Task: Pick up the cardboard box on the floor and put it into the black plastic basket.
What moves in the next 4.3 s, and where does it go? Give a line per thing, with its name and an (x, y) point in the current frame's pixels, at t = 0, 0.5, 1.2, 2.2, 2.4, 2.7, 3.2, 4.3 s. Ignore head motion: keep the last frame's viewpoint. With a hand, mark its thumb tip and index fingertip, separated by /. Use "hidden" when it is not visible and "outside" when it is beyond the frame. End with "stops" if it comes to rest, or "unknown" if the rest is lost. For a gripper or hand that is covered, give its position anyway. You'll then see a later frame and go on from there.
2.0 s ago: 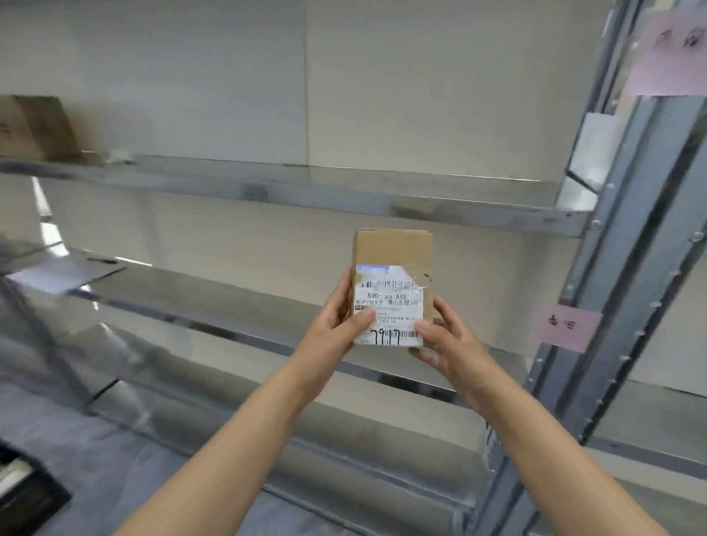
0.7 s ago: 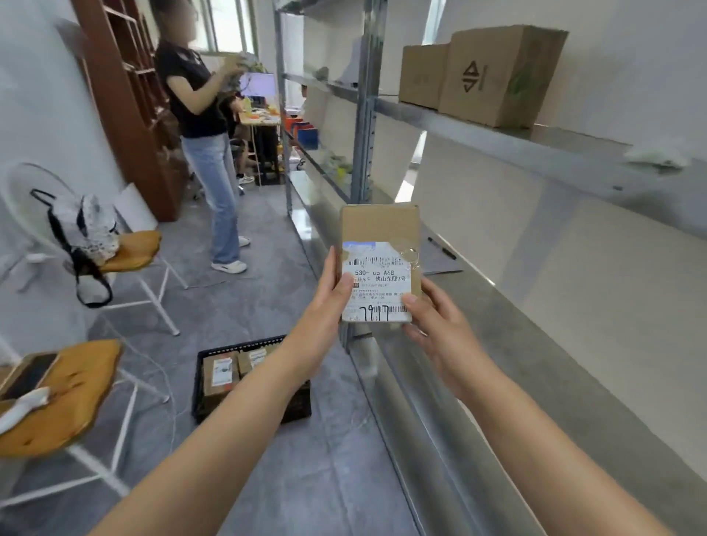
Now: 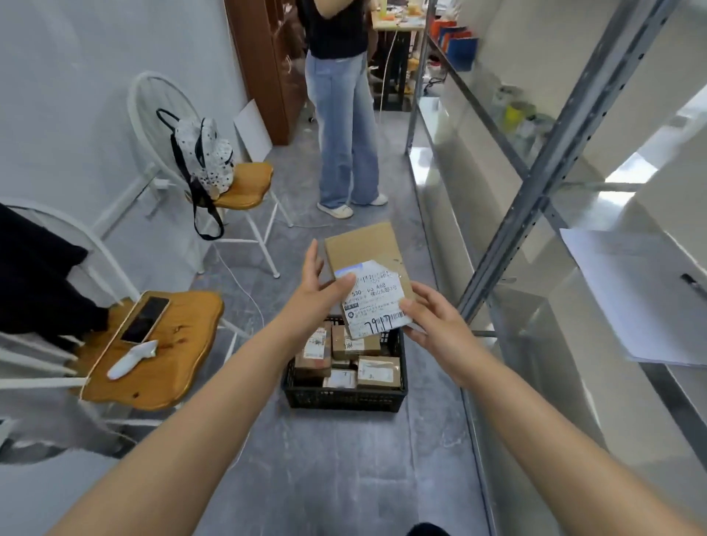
small cardboard box marked 7917: (369, 279) (340, 310) (344, 366) stops
black plastic basket: (347, 365) (347, 365) (347, 365) (347, 365) (347, 365) (347, 365) (351, 354) (354, 347)
left hand: (350, 272)/(318, 239) (329, 304)/(319, 295) (339, 357)/(333, 352) (332, 364)/(316, 336) (331, 364)/(318, 339) (315, 361)/(304, 337) (295, 345)/(299, 342) (336, 356)/(329, 339)
right hand: (395, 302)/(395, 285) (350, 312)/(351, 293) (348, 365)/(348, 367) (372, 357)/(374, 329) (368, 355)/(373, 327) (377, 344)/(383, 324) (401, 344)/(397, 342) (370, 352)/(375, 337)

